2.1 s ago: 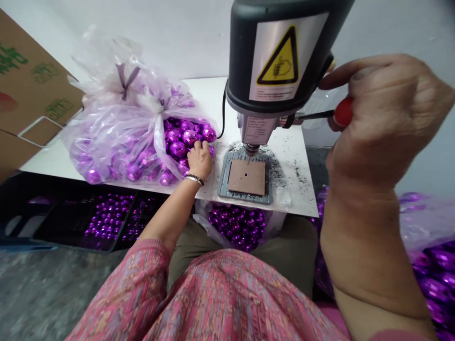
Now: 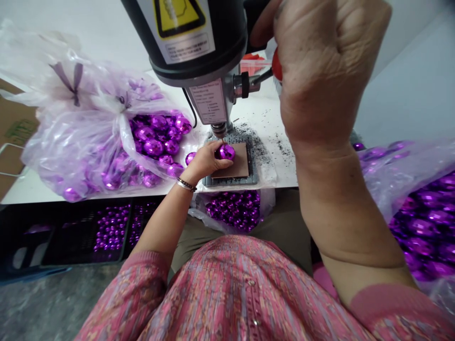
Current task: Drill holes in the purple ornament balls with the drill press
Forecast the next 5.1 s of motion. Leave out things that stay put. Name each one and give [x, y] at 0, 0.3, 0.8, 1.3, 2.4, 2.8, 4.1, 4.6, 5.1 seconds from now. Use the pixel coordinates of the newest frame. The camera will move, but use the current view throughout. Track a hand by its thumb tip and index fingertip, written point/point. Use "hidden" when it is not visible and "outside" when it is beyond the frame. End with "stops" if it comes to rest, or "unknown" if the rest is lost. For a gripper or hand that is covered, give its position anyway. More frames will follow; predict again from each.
drill press lever with red knob: [277, 66] [278, 72] [267, 111] [267, 120] [288, 63] [285, 68] [285, 19] [283, 44] [281, 65]
purple ornament ball: [226, 153] [227, 153] [229, 154] [230, 154] [239, 230] hidden hidden hidden hidden
purple ornament ball: [191, 159] [191, 159] [191, 159] [191, 159] [191, 159] [196, 159] [215, 154] [223, 152] [228, 154]
left hand: [229, 162]/[228, 145] [233, 164]/[231, 148] [234, 164]/[231, 146] [236, 163]/[232, 147] [212, 173]/[208, 160] [200, 167]/[195, 150] [221, 155]/[218, 147] [228, 160]/[223, 146] [235, 163]/[231, 152]
right hand: outside/[248, 62] outside/[245, 53] [273, 110]/[247, 90] [271, 120]/[249, 104] [286, 6]/[244, 44] [294, 6]/[244, 45] outside/[247, 13] unknown

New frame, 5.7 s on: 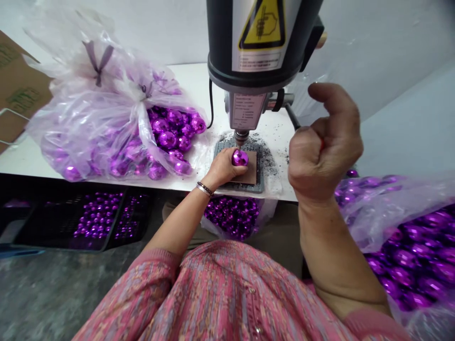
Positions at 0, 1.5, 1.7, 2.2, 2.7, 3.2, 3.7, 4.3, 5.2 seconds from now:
drill press lever with red knob: [304, 135] [328, 97] [325, 100] [322, 100] [322, 100] [323, 100] [305, 133] [298, 139] [339, 81]
purple ornament ball: [183, 169] [179, 166] [182, 165] [221, 165] [231, 157] [238, 158] [239, 159] [240, 159] [236, 195]
left hand: [243, 168]/[241, 155] [184, 170]/[179, 164] [187, 171]/[184, 155] [226, 174]/[218, 150] [234, 164]/[229, 148] [238, 168]/[240, 149] [241, 170]/[241, 151] [242, 170]/[240, 151] [240, 203]/[237, 175]
right hand: [300, 127]/[306, 86] [351, 59]/[303, 56] [345, 58]/[298, 65] [342, 63]/[298, 73] [357, 49]/[302, 79] [359, 51]/[304, 81] [314, 114]/[288, 111] [304, 134]/[279, 128] [355, 30]/[304, 49]

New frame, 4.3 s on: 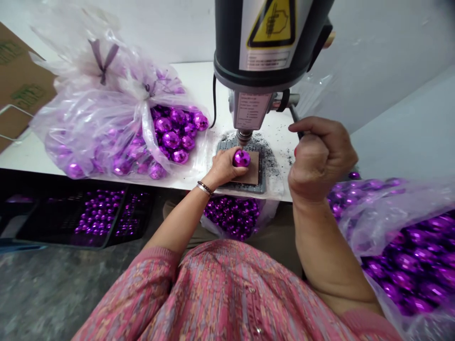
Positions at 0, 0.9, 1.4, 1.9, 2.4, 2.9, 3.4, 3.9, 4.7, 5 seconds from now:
drill press lever with red knob: [302, 140] [346, 81] [338, 96] [336, 98] [332, 99] [332, 99] [325, 117] [323, 117] [303, 138] [298, 145]
purple ornament ball: [242, 159] [238, 194] hidden hidden hidden hidden hidden hidden hidden hidden
purple ornament ball: hidden hidden [164, 131] [207, 150] [230, 157] [236, 159] [241, 159] stops
left hand: [244, 170]/[242, 151] [241, 203]/[239, 175] [177, 147]/[173, 139] [205, 147]/[207, 146] [233, 164]/[232, 153] [237, 168]/[239, 151] [243, 168]/[243, 156] [246, 168]/[243, 150] stops
right hand: [309, 135]/[283, 129] [364, 30]/[312, 49] [358, 56]/[308, 72] [351, 58]/[313, 86] [354, 54]/[310, 81] [373, 43]/[311, 83] [326, 83]/[295, 85] [323, 84]/[295, 87] [304, 134]/[286, 116] [310, 133]/[287, 119]

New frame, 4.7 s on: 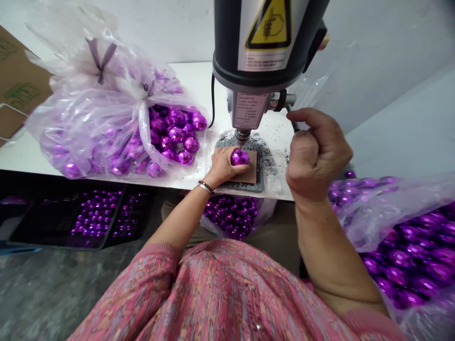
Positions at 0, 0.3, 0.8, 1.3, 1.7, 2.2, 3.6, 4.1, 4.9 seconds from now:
drill press lever with red knob: [299, 137] [294, 144] [337, 92] [331, 100] [331, 102] [324, 102] [305, 128] [299, 138] [332, 95]
purple ornament ball: [240, 158] [240, 158] [240, 186] hidden hidden hidden hidden hidden hidden
purple ornament ball: [191, 144] [191, 144] [191, 144] [193, 143] [202, 142] [227, 156] [239, 159] [240, 159] [237, 193]
left hand: [243, 167]/[240, 151] [244, 168]/[240, 151] [241, 189]/[238, 165] [196, 151]/[190, 142] [205, 147]/[202, 132] [234, 159]/[232, 151] [241, 169]/[242, 155] [243, 168]/[241, 152] [240, 198]/[240, 171]
right hand: [300, 134]/[282, 116] [306, 133]/[284, 119] [352, 51]/[302, 60] [352, 66]/[300, 76] [351, 65]/[303, 85] [350, 59]/[302, 84] [310, 121]/[286, 102] [301, 137]/[281, 120] [351, 53]/[301, 66]

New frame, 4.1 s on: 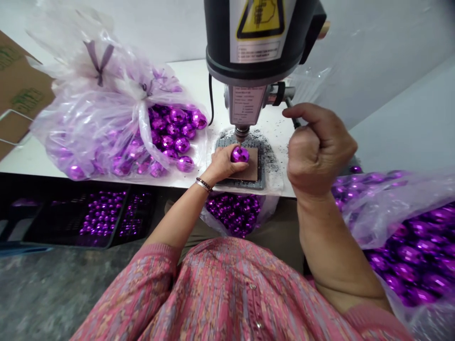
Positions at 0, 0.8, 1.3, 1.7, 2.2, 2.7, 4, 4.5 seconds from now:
drill press lever with red knob: [299, 132] [333, 85] [331, 93] [327, 99] [322, 98] [321, 98] hidden hidden
purple ornament ball: [240, 156] [237, 191] hidden hidden hidden hidden hidden hidden
purple ornament ball: [186, 164] [186, 164] [182, 165] [203, 157] [232, 157] [237, 154] [237, 151] [243, 155]
left hand: [244, 165]/[242, 149] [242, 196]/[241, 168] [188, 168]/[183, 162] [207, 165]/[201, 145] [231, 165]/[229, 148] [234, 163]/[235, 145] [238, 154]/[236, 147] [240, 165]/[242, 147]
right hand: [301, 131]/[280, 114] [352, 38]/[299, 56] [344, 51]/[294, 69] [340, 59]/[298, 81] [353, 48]/[300, 81] [358, 45]/[301, 88] unknown

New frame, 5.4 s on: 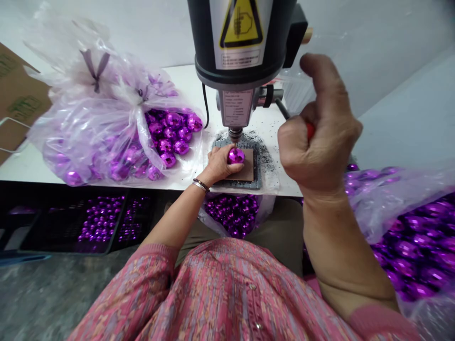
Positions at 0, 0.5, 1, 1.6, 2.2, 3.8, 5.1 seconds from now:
drill press lever with red knob: [306, 131] [291, 135] [309, 87] [312, 88] [310, 91] [300, 90] [298, 107]
purple ornament ball: hidden hidden hidden [171, 141] [199, 151] hidden [234, 159]
left hand: [240, 166]/[237, 151] [241, 165]/[237, 151] [242, 167]/[236, 155] [181, 148]/[177, 138] [197, 151]/[200, 140] unknown
right hand: [291, 120]/[299, 54] [291, 133]/[279, 98] [328, 53]/[290, 30] [323, 47]/[288, 26] [323, 49]/[286, 39] [328, 31]/[286, 61] [305, 90]/[280, 81]

